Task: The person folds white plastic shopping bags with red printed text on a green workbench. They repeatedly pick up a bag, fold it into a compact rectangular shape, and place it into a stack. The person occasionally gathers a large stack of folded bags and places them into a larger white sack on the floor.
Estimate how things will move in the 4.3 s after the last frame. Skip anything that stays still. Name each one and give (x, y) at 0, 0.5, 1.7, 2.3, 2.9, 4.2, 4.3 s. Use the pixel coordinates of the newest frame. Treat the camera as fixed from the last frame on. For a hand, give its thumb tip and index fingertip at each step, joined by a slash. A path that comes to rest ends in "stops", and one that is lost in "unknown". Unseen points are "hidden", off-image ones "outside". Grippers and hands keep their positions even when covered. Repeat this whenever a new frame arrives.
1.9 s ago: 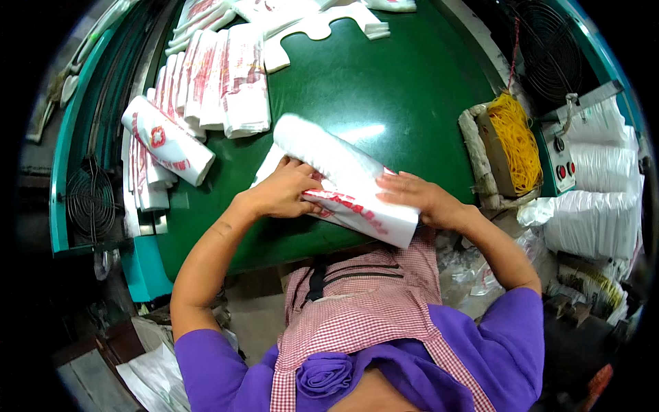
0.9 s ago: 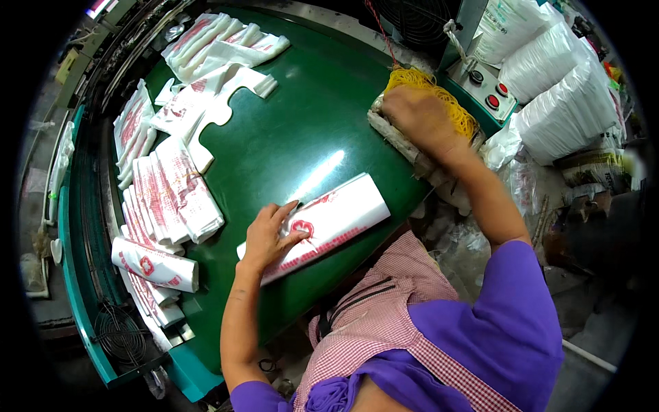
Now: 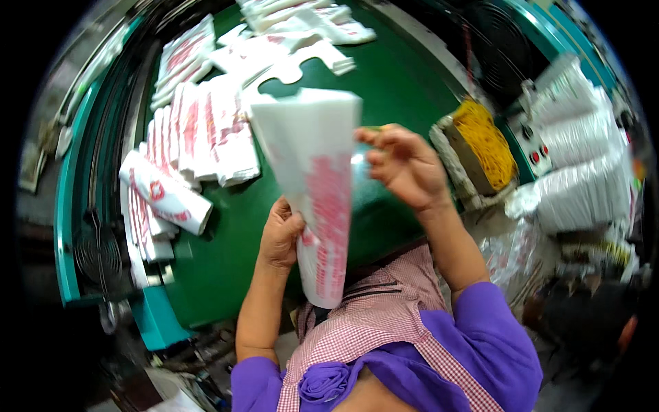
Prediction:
folded white bag bundle with red print: (317, 196) (291, 135) (243, 113) stops
white bag bundle with red print: (273, 57) (273, 57) (328, 139) (347, 160) (346, 145) (353, 173) (351, 206)
left hand: (303, 215)/(306, 189) (283, 157)/(270, 130) (306, 234)/(309, 211) (301, 294)/(315, 265) (338, 198)/(334, 183) (334, 223)/(345, 208) (327, 250)/(336, 237)
right hand: (391, 137)/(382, 149) (290, 151)/(291, 122) (331, 174)/(322, 145) (437, 248)/(412, 218) (365, 188)/(360, 171) (428, 181)/(402, 177) (407, 203)/(395, 178)

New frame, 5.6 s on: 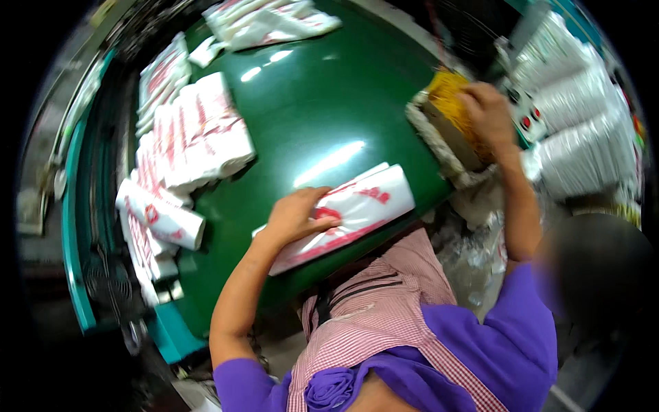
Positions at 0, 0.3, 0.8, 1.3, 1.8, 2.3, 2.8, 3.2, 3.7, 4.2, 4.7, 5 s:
folded white bag bundle with red print: (224, 122) (224, 122) (224, 122) (224, 122) (224, 122) (224, 122) (221, 133) (218, 142) (218, 138) (219, 156) hidden hidden
white bag bundle with red print: (340, 216) (346, 243) (319, 189) (256, 258) (173, 217) (223, 156) (230, 124) (225, 126) (224, 125) (222, 141) (209, 125) (226, 177)
folded white bag bundle with red logo: (159, 215) (159, 215) (159, 215) (159, 215) (159, 215) (198, 100) (217, 94) (207, 99) (202, 101) (198, 113) (191, 111) (195, 172)
row of folded bag bundles: (183, 139) (183, 139) (183, 139) (183, 139) (183, 139) (183, 139) (189, 157) (184, 166) (188, 165) (192, 179) (223, 167) (241, 217)
left hand: (337, 224)/(327, 192) (352, 245)/(339, 222) (303, 206)/(303, 172) (239, 251)/(237, 237) (168, 219)/(165, 219) (218, 176)/(208, 165) (195, 150)/(176, 148) (190, 164)/(188, 166) (185, 162)/(160, 160) (165, 193)/(147, 205) (233, 202)/(221, 216) (218, 275)/(226, 271)
right hand: (450, 108)/(453, 102) (494, 97)/(498, 96) (341, 169)/(330, 162) (326, 290)/(312, 287) (195, 204)/(191, 176) (215, 151)/(228, 128) (212, 124)/(236, 85) (214, 132)/(223, 92) (214, 133)/(220, 93) (214, 147)/(217, 104) (222, 121)/(202, 114) (240, 178)/(206, 176)

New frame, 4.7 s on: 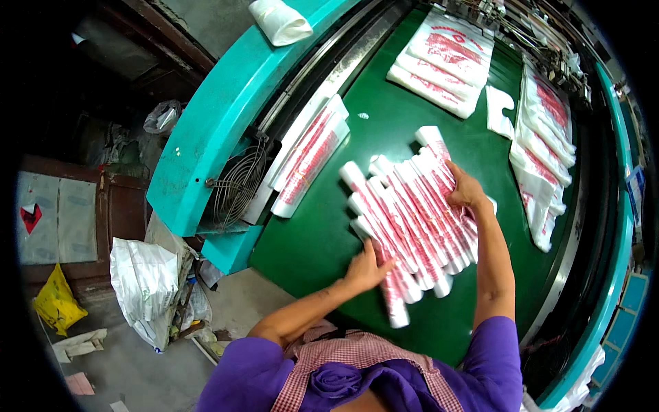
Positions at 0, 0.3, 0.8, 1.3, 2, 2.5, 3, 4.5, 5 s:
white bag bundle with red print: (443, 191) (411, 253) (424, 236) (425, 225) (425, 217) (422, 251) (415, 317) hidden hidden
folded white bag bundle with red logo: (453, 175) (405, 227) (438, 221) (435, 215) (435, 208) (427, 241) (425, 321) hidden hidden
row of folded bag bundles: (412, 227) (390, 289) (403, 275) (398, 275) (395, 276) (394, 287) (374, 304) outside (289, 382)
left hand: (392, 262)/(370, 242) (338, 296)/(340, 291) (378, 196)/(389, 187) (325, 253)/(337, 239) (301, 328)/(306, 323) (348, 316)/(347, 307) (349, 301)/(336, 261) outside (258, 392)/(234, 389)
right hand: (449, 200)/(446, 162) (413, 260)/(400, 221) (480, 254)/(477, 240) (444, 314)/(440, 301) (465, 240)/(483, 226) (404, 265)/(413, 214) (408, 314)/(440, 288) outside (306, 373)/(295, 324)

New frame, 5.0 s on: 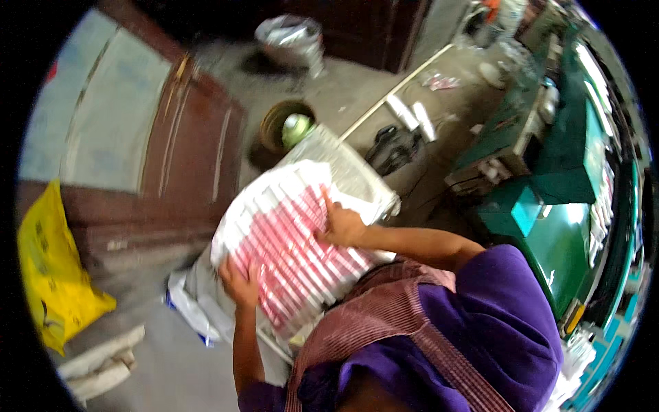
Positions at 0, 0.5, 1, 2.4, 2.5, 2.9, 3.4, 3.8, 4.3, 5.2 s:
row of folded bag bundles: (293, 252) (286, 265) (293, 256) (250, 287) (266, 285) (280, 281) (282, 290) (282, 284) (306, 254) (323, 266)
large white sack: (283, 206) (283, 206) (286, 217) (298, 225) (304, 229) (313, 222) (318, 231) (318, 229) (316, 243) (310, 223)
left hand: (253, 264)/(229, 254) (343, 214)/(337, 215) (329, 217)/(323, 213) (257, 283)/(256, 281) (277, 289)/(272, 284) (309, 317)/(301, 310) (310, 312)/(284, 312) (303, 320)/(277, 318) (402, 272)/(413, 241) (231, 285)/(234, 272)
right hand: (319, 239)/(328, 186) (352, 196)/(355, 192) (330, 196)/(330, 188) (266, 274)/(260, 269) (276, 270)/(271, 261) (280, 263)/(271, 254) (322, 312)/(299, 305) (311, 309)/(292, 303) (391, 243)/(386, 226) (353, 164)/(342, 171)

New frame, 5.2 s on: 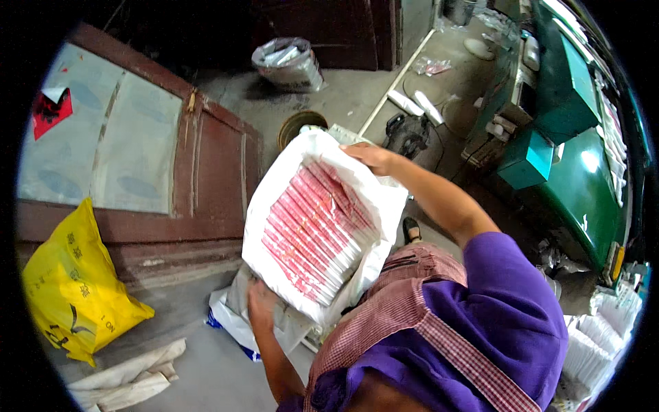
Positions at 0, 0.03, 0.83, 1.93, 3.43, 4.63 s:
row of folded bag bundles: (314, 232) (313, 234) (333, 247) (413, 256) hidden hidden
large white sack: (321, 221) (321, 223) (314, 229) (331, 212) stops
pile of flat printed bags: (616, 154) (616, 154) (616, 154) (616, 154) (617, 142) (603, 171)
left hand: (251, 289)/(252, 277) (256, 288)/(261, 275) (252, 272)/(248, 253) (486, 203)/(491, 187) (540, 111)/(543, 93) (572, 204)/(565, 197)
right hand: (340, 148)/(334, 159) (333, 146)/(328, 157) (324, 171)/(324, 158) (548, 230)/(554, 221) (609, 184)/(612, 171) (605, 186)/(604, 180)

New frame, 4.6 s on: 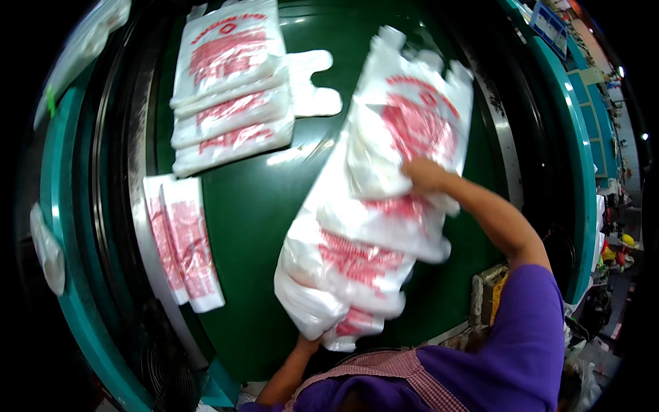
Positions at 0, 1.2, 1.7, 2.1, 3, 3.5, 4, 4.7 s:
pile of flat printed bags: (376, 206) (347, 106) (347, 106) (347, 106) (347, 106) hidden hidden hidden
pile of flat printed bags: (232, 82) (226, 107) (219, 108) (368, 215) (378, 223) (362, 229) (366, 263) (368, 284)
left hand: (329, 321)/(320, 303) (226, 143)/(231, 142) (216, 130)/(216, 119) (349, 390)/(365, 338) (334, 226)/(313, 208) (307, 218)/(278, 195) (312, 339)/(307, 322) (306, 346)/(311, 341)
right hand: (412, 192)/(406, 179) (274, 91)/(275, 42) (239, 118)/(234, 102) (390, 215)/(392, 189) (428, 195)/(456, 171) (418, 190)/(435, 170) (412, 316)/(407, 304) (409, 320)/(402, 320)

